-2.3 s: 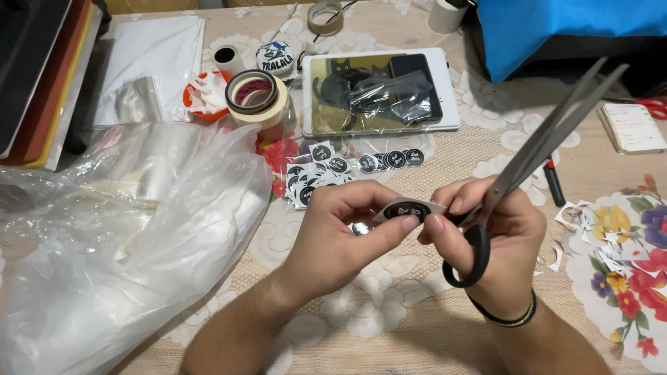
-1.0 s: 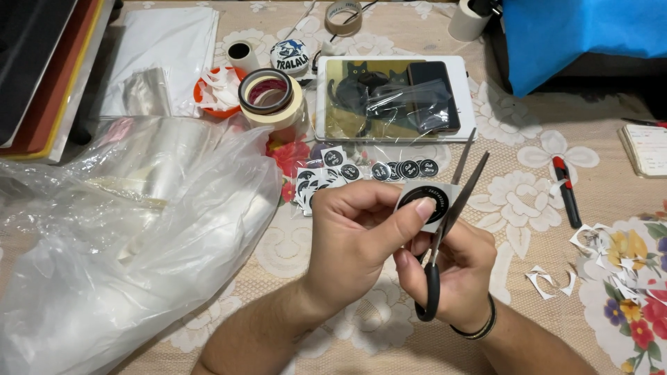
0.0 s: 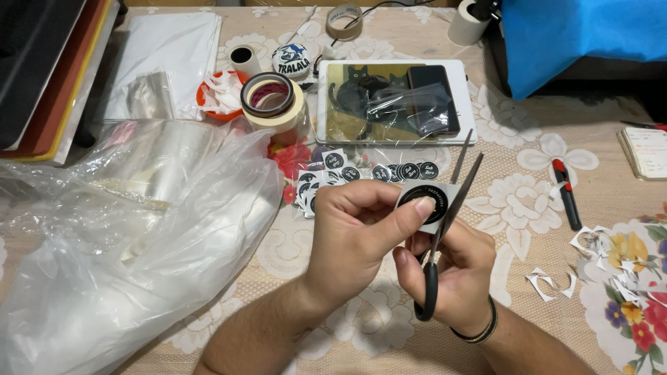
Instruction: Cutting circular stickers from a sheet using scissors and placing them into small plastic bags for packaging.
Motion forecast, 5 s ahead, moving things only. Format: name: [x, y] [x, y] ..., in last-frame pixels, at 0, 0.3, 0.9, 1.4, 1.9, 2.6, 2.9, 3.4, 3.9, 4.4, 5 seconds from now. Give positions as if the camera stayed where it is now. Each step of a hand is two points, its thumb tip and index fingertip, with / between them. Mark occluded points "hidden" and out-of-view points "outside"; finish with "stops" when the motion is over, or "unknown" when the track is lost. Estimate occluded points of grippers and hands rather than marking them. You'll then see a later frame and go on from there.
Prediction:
black-handled scissors: [437, 237] [435, 236] [438, 233] [438, 232] [437, 236] [436, 242] [435, 243] [437, 247] [441, 255] [445, 261] [458, 239]
round black Sub Zero sticker: [424, 205] [421, 203] [420, 207] [415, 206] [408, 206] [408, 218] [406, 221] [403, 226] [400, 231] [398, 236] [422, 212]
left hand: [431, 202]/[426, 223] [429, 201]/[425, 225] [428, 209]/[426, 210] [423, 208]/[422, 203] [416, 209]/[410, 208] [418, 223]/[413, 227] [413, 226]/[412, 221] [413, 231]/[415, 223] [413, 238]/[416, 229] [412, 242]/[407, 244] [437, 245]/[440, 207]
right hand: [400, 246]/[417, 254] [401, 244]/[416, 251] [402, 248]/[414, 246] [402, 249]/[420, 256] [404, 259]/[425, 265] [405, 264]/[422, 265] [406, 266]/[426, 271] [412, 274]/[436, 279] [420, 284]/[442, 289] [425, 290]/[455, 297] [424, 263]/[440, 267]

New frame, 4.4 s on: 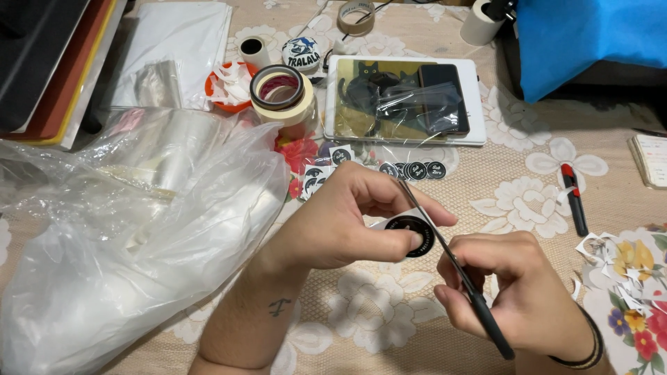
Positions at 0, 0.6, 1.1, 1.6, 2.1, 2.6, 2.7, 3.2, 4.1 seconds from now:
black-handled scissors: [454, 261] [469, 239] [452, 218] [458, 224] [456, 224] [457, 222] [457, 223] [458, 225] [460, 231]
round black Sub Zero sticker: [410, 234] [436, 211] [430, 191] [436, 198] [435, 198] [433, 197] [431, 197] stops
left hand: [424, 240]/[419, 242] [451, 244]/[454, 206] [439, 190]/[435, 205] [446, 198]/[446, 210] [444, 198]/[444, 205] [441, 199]/[441, 200] [442, 201]/[444, 194] [442, 202]/[444, 194] [441, 207]/[440, 196]
right hand: [432, 289]/[463, 298] [433, 262]/[449, 267] [415, 235]/[428, 241] [417, 241]/[433, 244] [418, 240]/[437, 248] [418, 242]/[438, 252] [418, 243]/[437, 250] [420, 246]/[437, 252] [425, 253]/[447, 261]

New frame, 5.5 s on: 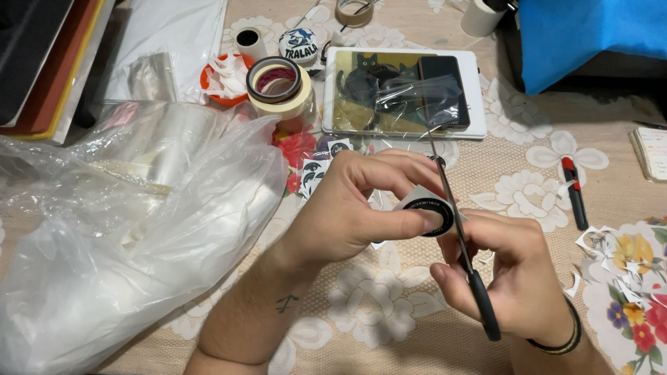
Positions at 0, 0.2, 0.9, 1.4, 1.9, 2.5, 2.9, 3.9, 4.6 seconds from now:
black-handled scissors: [461, 237] [461, 240] [462, 246] [464, 251] [465, 255] [466, 257] [486, 212] [467, 216] [468, 214]
round black Sub Zero sticker: [427, 214] [426, 215] [425, 223] [423, 229] [422, 231] [421, 236] [462, 181] [446, 190] [446, 190]
left hand: [443, 221]/[426, 224] [442, 223]/[431, 223] [439, 234]/[423, 230] [442, 240]/[428, 238] [441, 242]/[401, 232] [429, 243]/[450, 238] [463, 208]/[461, 178] [448, 197]/[448, 206] [449, 195]/[450, 205]
right hand: [431, 264]/[454, 270] [433, 266]/[456, 272] [434, 273]/[460, 280] [441, 277]/[466, 285] [447, 280]/[476, 291] [450, 281]/[475, 289] [438, 234]/[455, 244] [422, 236]/[434, 229] [425, 235]/[445, 244]

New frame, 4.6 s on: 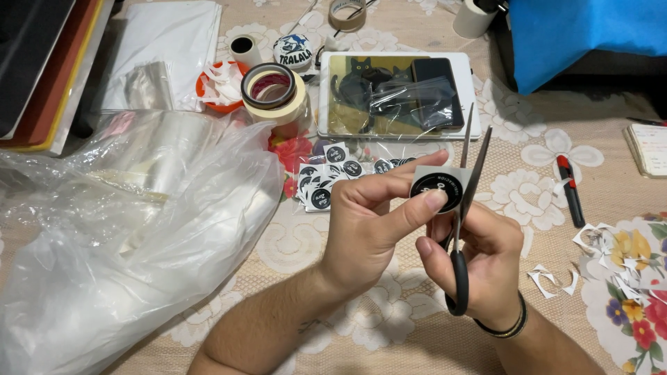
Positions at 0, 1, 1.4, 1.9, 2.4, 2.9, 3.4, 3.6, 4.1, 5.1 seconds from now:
black-handled scissors: [461, 216] [459, 215] [459, 218] [459, 224] [462, 232] [466, 240] [466, 243] [459, 248] [452, 216] [459, 218]
round black Sub Zero sticker: [437, 193] [429, 187] [426, 188] [427, 198] [425, 203] [423, 210] [421, 217] [415, 229] [430, 185] [431, 193]
left hand: [439, 198]/[441, 208] [433, 194]/[435, 184] [430, 194]/[428, 188] [434, 205]/[427, 201] [431, 212]/[424, 204] [430, 217]/[419, 213] [430, 223]/[418, 222] [429, 235]/[422, 230] [434, 193]/[437, 187] [438, 199]/[441, 192]
right hand: [419, 237]/[439, 246] [424, 242]/[445, 249] [425, 244]/[441, 250] [429, 249]/[448, 254] [431, 256]/[450, 264] [440, 265]/[458, 271] [443, 272]/[468, 281] [436, 275]/[464, 284] [414, 234]/[426, 237] [420, 239]/[437, 243]

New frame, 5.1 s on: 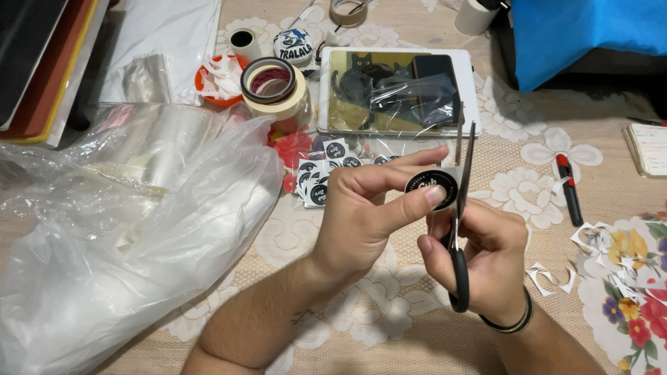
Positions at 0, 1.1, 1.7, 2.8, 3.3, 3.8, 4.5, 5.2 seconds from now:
round black Sub Zero sticker: [431, 189] [425, 190] [441, 178] [426, 187] [425, 185] [423, 184] [423, 183] [427, 191]
left hand: [439, 194]/[442, 188] [435, 198]/[434, 186] [448, 195]/[448, 189] [432, 184]/[434, 188] [430, 182]/[433, 189] [430, 180]/[432, 188] [429, 180]/[432, 181] [436, 191]/[436, 180]
right hand: [420, 235]/[437, 240] [423, 245]/[442, 254] [423, 235]/[437, 237] [409, 236]/[428, 242] [407, 231]/[426, 239] [408, 234]/[431, 244] [410, 232]/[432, 244] [416, 239]/[438, 243]

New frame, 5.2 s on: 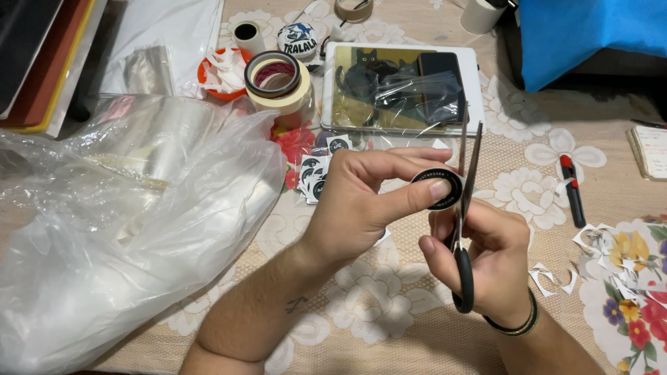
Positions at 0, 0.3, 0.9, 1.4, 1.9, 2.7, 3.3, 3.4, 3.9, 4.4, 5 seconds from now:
black-handled scissors: [463, 211] [462, 214] [463, 222] [462, 225] [465, 228] [467, 234] [552, 194] [558, 194] [632, 158] [634, 168] [435, 205]
round black Sub Zero sticker: [437, 189] [434, 190] [433, 197] [430, 200] [428, 202] [428, 207] [440, 214] [447, 220] [432, 178] [430, 187] [410, 148]
left hand: [445, 189]/[446, 177] [443, 190]/[445, 179] [443, 198]/[444, 193] [439, 202]/[441, 191] [438, 204]/[440, 195] [441, 210]/[438, 205] [451, 220]/[456, 209] [456, 227]/[462, 215] [433, 185]/[437, 166] [437, 193]/[439, 177] [414, 153]/[414, 142]
right hand: [422, 237]/[444, 242] [423, 239]/[443, 244] [426, 246]/[445, 249] [430, 248]/[452, 257] [438, 255]/[454, 259] [439, 258]/[459, 263] [478, 216]/[508, 226] [480, 213]/[512, 224] [602, 183]/[610, 177] [596, 191]/[630, 160] [447, 242]/[438, 205]

